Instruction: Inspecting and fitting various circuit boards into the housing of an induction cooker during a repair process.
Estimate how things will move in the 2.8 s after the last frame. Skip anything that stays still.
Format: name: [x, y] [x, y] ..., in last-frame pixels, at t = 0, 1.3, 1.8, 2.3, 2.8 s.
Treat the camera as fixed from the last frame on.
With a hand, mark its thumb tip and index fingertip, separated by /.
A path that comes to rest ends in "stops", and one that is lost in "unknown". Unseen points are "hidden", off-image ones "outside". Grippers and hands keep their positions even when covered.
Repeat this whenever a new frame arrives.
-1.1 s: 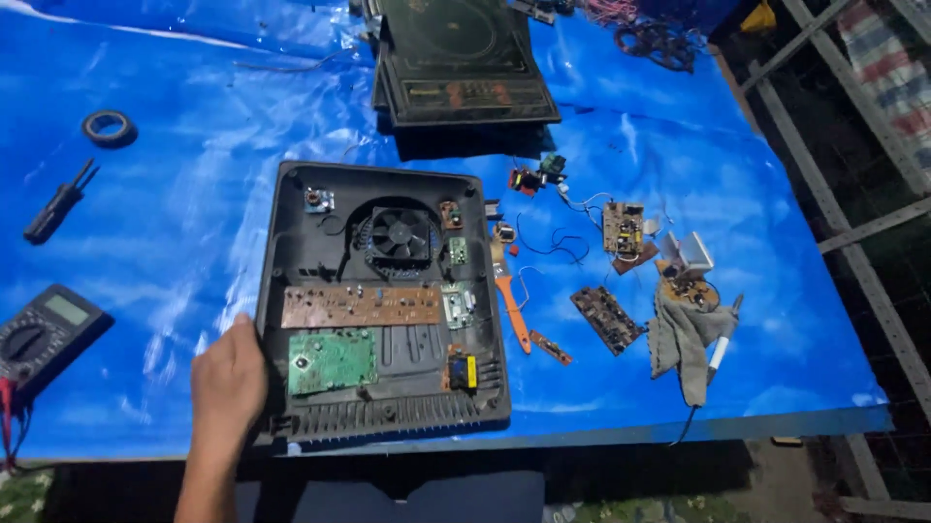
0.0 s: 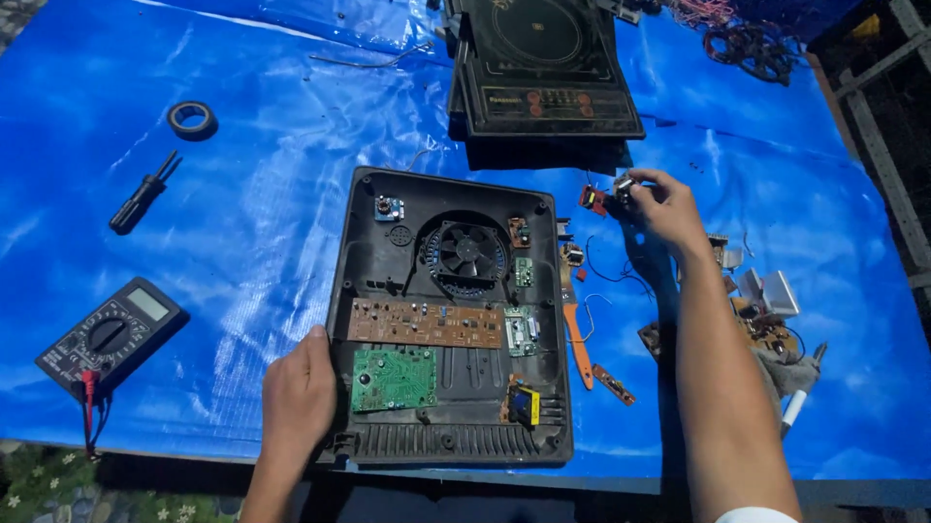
small circuit board with transformer: [624, 190] [586, 256] [565, 267] [572, 258] [638, 257]
left hand: [318, 334]/[325, 385] [311, 341]/[329, 374] [315, 339]/[339, 372] [313, 341]/[341, 367] [316, 340]/[328, 374]
right hand: [636, 192]/[631, 176] [595, 273]/[596, 238] [563, 284]/[575, 253] [574, 271]/[586, 249] [638, 263]/[651, 250]

